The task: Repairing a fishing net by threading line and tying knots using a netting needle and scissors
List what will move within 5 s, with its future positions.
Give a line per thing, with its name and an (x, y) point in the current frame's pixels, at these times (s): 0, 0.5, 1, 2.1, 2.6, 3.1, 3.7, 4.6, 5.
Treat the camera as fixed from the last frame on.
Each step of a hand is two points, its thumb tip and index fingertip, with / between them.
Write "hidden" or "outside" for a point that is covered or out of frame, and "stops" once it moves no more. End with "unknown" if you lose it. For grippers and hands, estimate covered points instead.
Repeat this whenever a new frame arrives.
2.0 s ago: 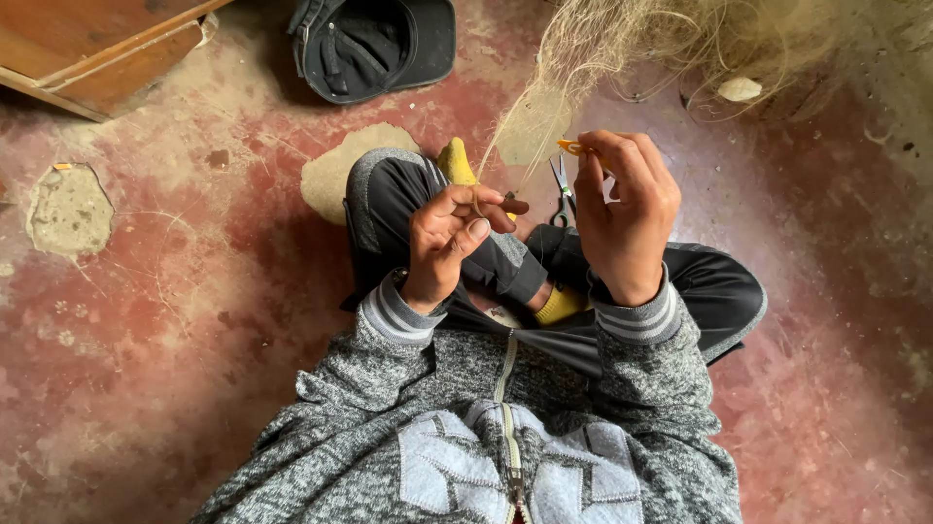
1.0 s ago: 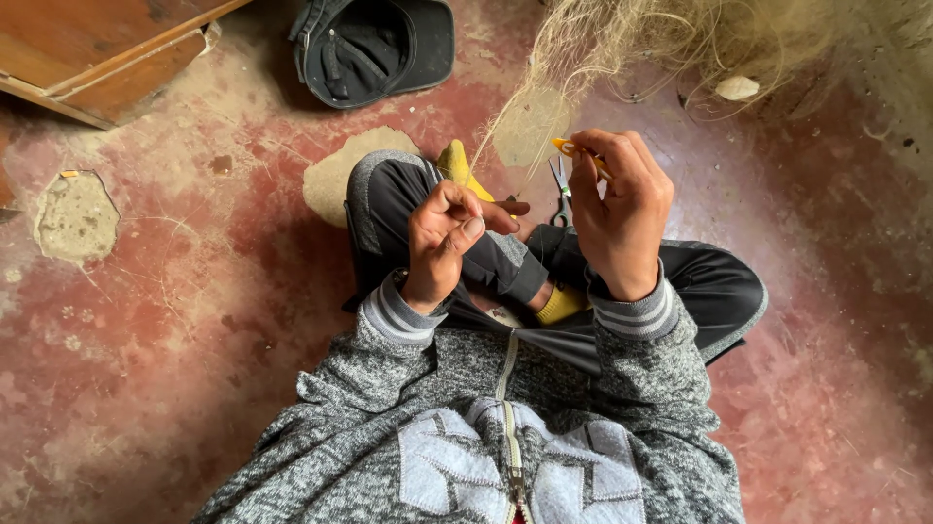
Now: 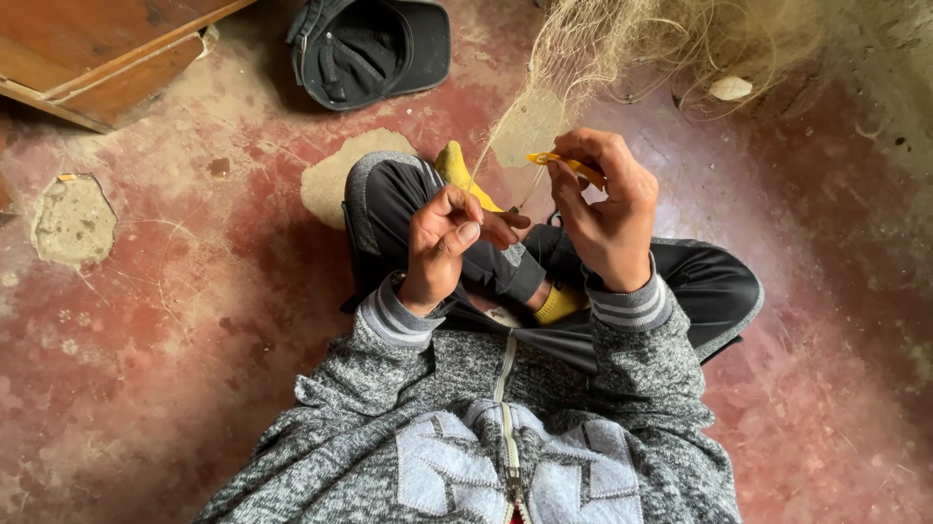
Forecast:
yellow netting needle: (574, 166) (549, 172) (404, 359) (561, 193) (565, 196) (487, 283) (600, 257) (581, 220) (584, 216)
pale tangled fishing net: (605, 36) (610, 40) (635, 52) (652, 55) (641, 50) (640, 53) (631, 45) (633, 48) (636, 52)
left hand: (474, 223)/(479, 220) (469, 227)/(492, 221) (495, 227)/(510, 242) (522, 232)/(528, 236) (512, 226)/(518, 230) (482, 214)/(493, 228) (476, 223)/(478, 246) (492, 197)/(505, 196) (451, 199)/(469, 200)
right hand: (552, 160)/(559, 145) (542, 184)/(532, 179) (425, 356)/(403, 348) (571, 197)/(563, 188) (576, 199)/(580, 182) (468, 321)/(461, 319) (579, 260)/(578, 253) (545, 206)/(538, 197) (553, 195)/(550, 192)

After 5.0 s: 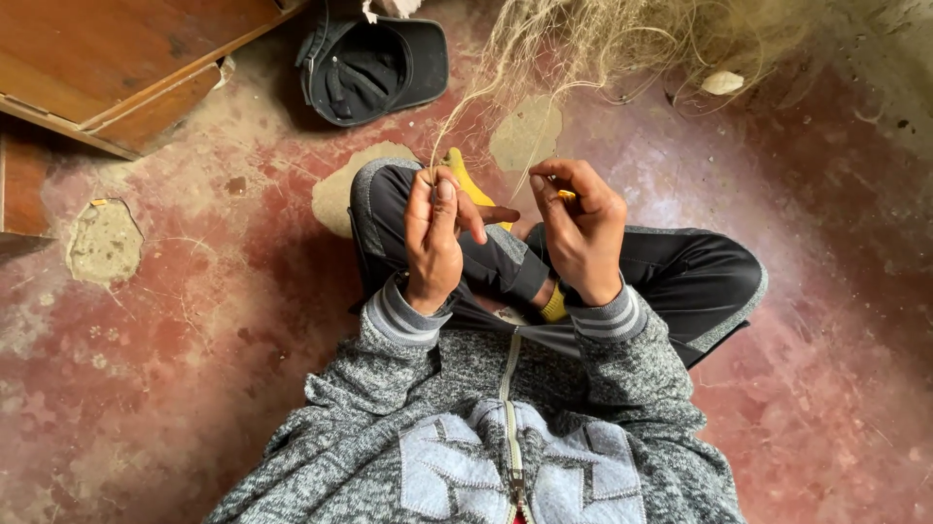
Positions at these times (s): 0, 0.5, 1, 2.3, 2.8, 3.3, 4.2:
yellow netting needle: (566, 195) (569, 183) (547, 173) (577, 165) (570, 167) (576, 156) (521, 150)
pale tangled fishing net: (601, 36) (590, 36) (593, 32) (606, 23) (603, 18) (600, 12) outside
left hand: (440, 187)/(457, 188) (426, 197)/(444, 196) (428, 191)/(444, 194) (480, 132)/(492, 135) (489, 139)/(500, 141) (473, 140)/(485, 143) (415, 138)/(430, 139)
right hand: (535, 177)/(532, 175) (542, 158)/(539, 155) (513, 172)/(504, 159) (537, 157)/(532, 159) (529, 159)/(525, 156) (539, 139)/(523, 129) (472, 153)/(476, 155)

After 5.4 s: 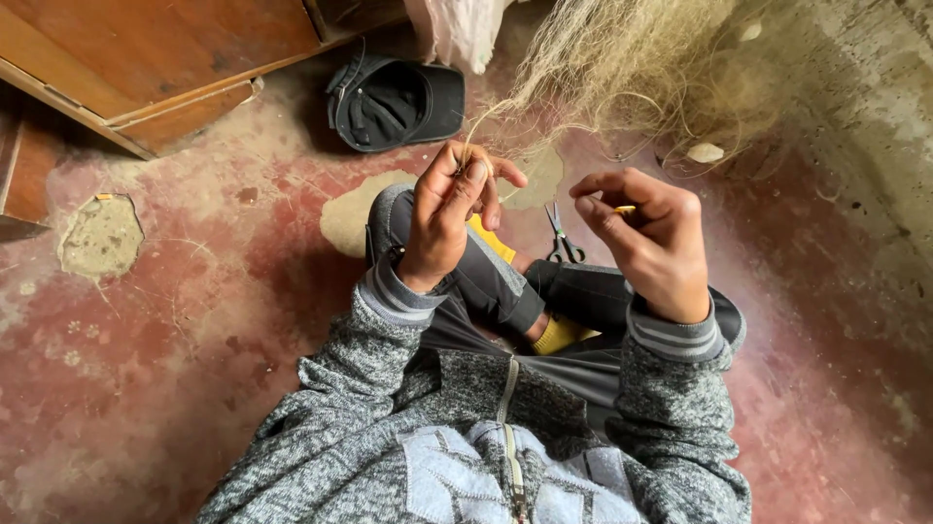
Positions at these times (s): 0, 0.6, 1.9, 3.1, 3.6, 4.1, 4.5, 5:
yellow netting needle: (622, 211) (606, 191) (575, 200) (600, 203) (601, 194) (598, 204) (574, 187) (593, 182)
left hand: (478, 166)/(486, 177) (469, 164)/(478, 172) (484, 177)/(460, 115) (470, 166)/(475, 162) (471, 170)/(479, 169) (460, 153)/(471, 165) (464, 164)/(473, 166) (473, 146)/(479, 161)
right hand: (574, 199)/(571, 192) (573, 177)/(565, 176) (538, 192)/(537, 165) (568, 199)/(566, 195) (586, 190)/(575, 180) (576, 196)/(569, 189) (544, 183)/(532, 163) (560, 179)/(555, 181)

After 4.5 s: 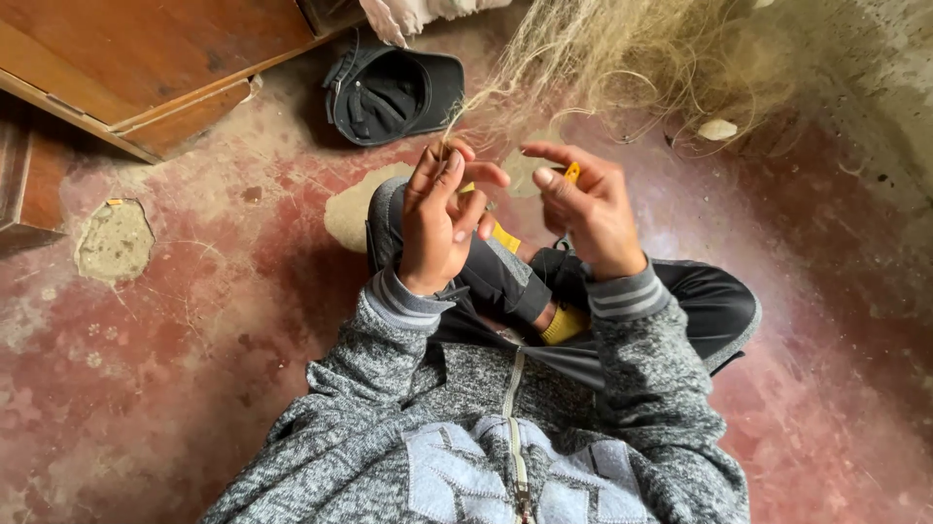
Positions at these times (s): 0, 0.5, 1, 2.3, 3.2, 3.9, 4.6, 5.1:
yellow netting needle: (571, 173) (593, 167) (605, 153) (625, 158) (706, 52) (501, 164) (469, 227) (591, 232)
pale tangled fishing net: (615, 48) (611, 31) (617, 39) (624, 43) (626, 29) (649, 25) (651, 32) (639, 25)
left hand: (457, 155)/(466, 156) (467, 136)/(475, 150) (538, 134)/(542, 133) (561, 118)/(566, 127) (561, 110)/(561, 121) (548, 126)/(547, 122) (562, 168)/(549, 157) (535, 126)/(531, 120)
right hand: (540, 170)/(527, 150) (559, 165)/(554, 167) (574, 151)/(574, 153) (595, 150)/(594, 152) (664, 58)/(669, 51) (520, 165)/(517, 143) (472, 222)/(484, 208) (593, 226)/(583, 195)

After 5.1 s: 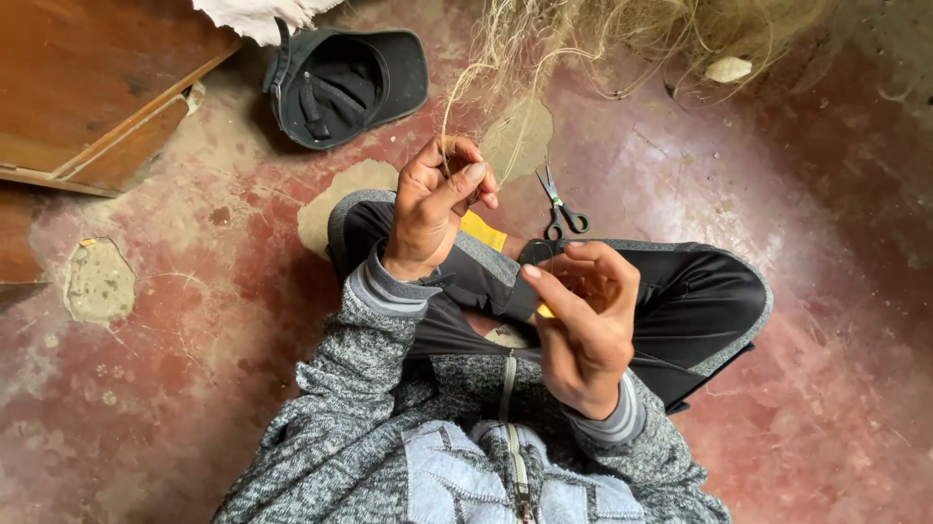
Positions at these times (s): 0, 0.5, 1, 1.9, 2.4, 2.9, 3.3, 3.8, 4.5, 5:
yellow netting needle: (547, 310) (581, 203) (447, 321) (488, 241) (509, 200) (502, 206) (516, 196) (610, 221) (575, 244) (568, 255)
pale tangled fishing net: (590, 26) (594, 29) (607, 40) (593, 55) (594, 59) (595, 52) (591, 50) (588, 52) (585, 60) (585, 90)
left hand: (479, 166)/(475, 157) (477, 183)/(479, 175) (505, 200)/(503, 188) (485, 202)/(484, 191) (484, 203)/(489, 190) (497, 200)/(498, 186) (494, 197)/(495, 182) (462, 179)/(467, 186) (449, 182)/(442, 200) (445, 228)/(422, 237)
right hand: (550, 297)/(532, 269) (582, 226)/(571, 187) (457, 329)/(434, 319) (551, 178)/(524, 178) (527, 201)/(511, 205) (520, 220)/(507, 197) (497, 224)/(501, 225) (613, 254)/(613, 237) (531, 232)/(528, 200) (527, 244)/(517, 239)

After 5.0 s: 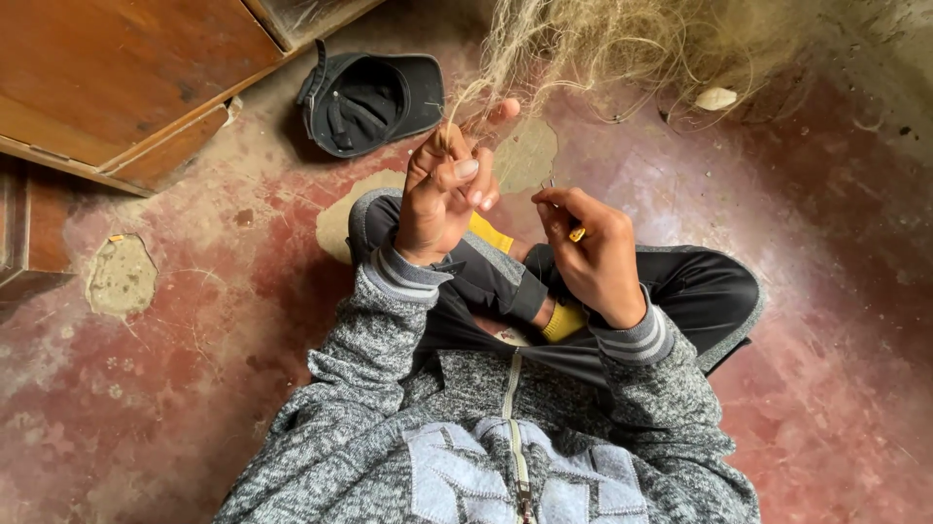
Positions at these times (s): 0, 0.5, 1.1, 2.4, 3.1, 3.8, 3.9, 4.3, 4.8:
yellow netting needle: (577, 233) (578, 239) (619, 225) (652, 222) (629, 242) (601, 265) stops
pale tangled fishing net: (598, 38) (598, 42) (596, 44) (597, 27) outside outside outside outside outside
black-handled scissors: (548, 183) (548, 183) (548, 183) (548, 183) (548, 183) (558, 205) (558, 209) (550, 197) (542, 195)
left hand: (478, 160)/(456, 173) (492, 159)/(464, 159) (504, 143)/(472, 168) (485, 150)/(466, 155) (458, 133)/(468, 140) (450, 117)/(465, 124) (449, 118)/(467, 126) (429, 121)/(455, 129) (419, 126)/(447, 133)
right hand: (542, 208)/(532, 204) (543, 212)/(531, 207) (570, 190)/(554, 187) (629, 164)/(604, 148) (517, 298)/(501, 276) (561, 232)/(583, 216) (557, 238)/(574, 219) (562, 213)/(567, 211) (556, 224)/(554, 191)

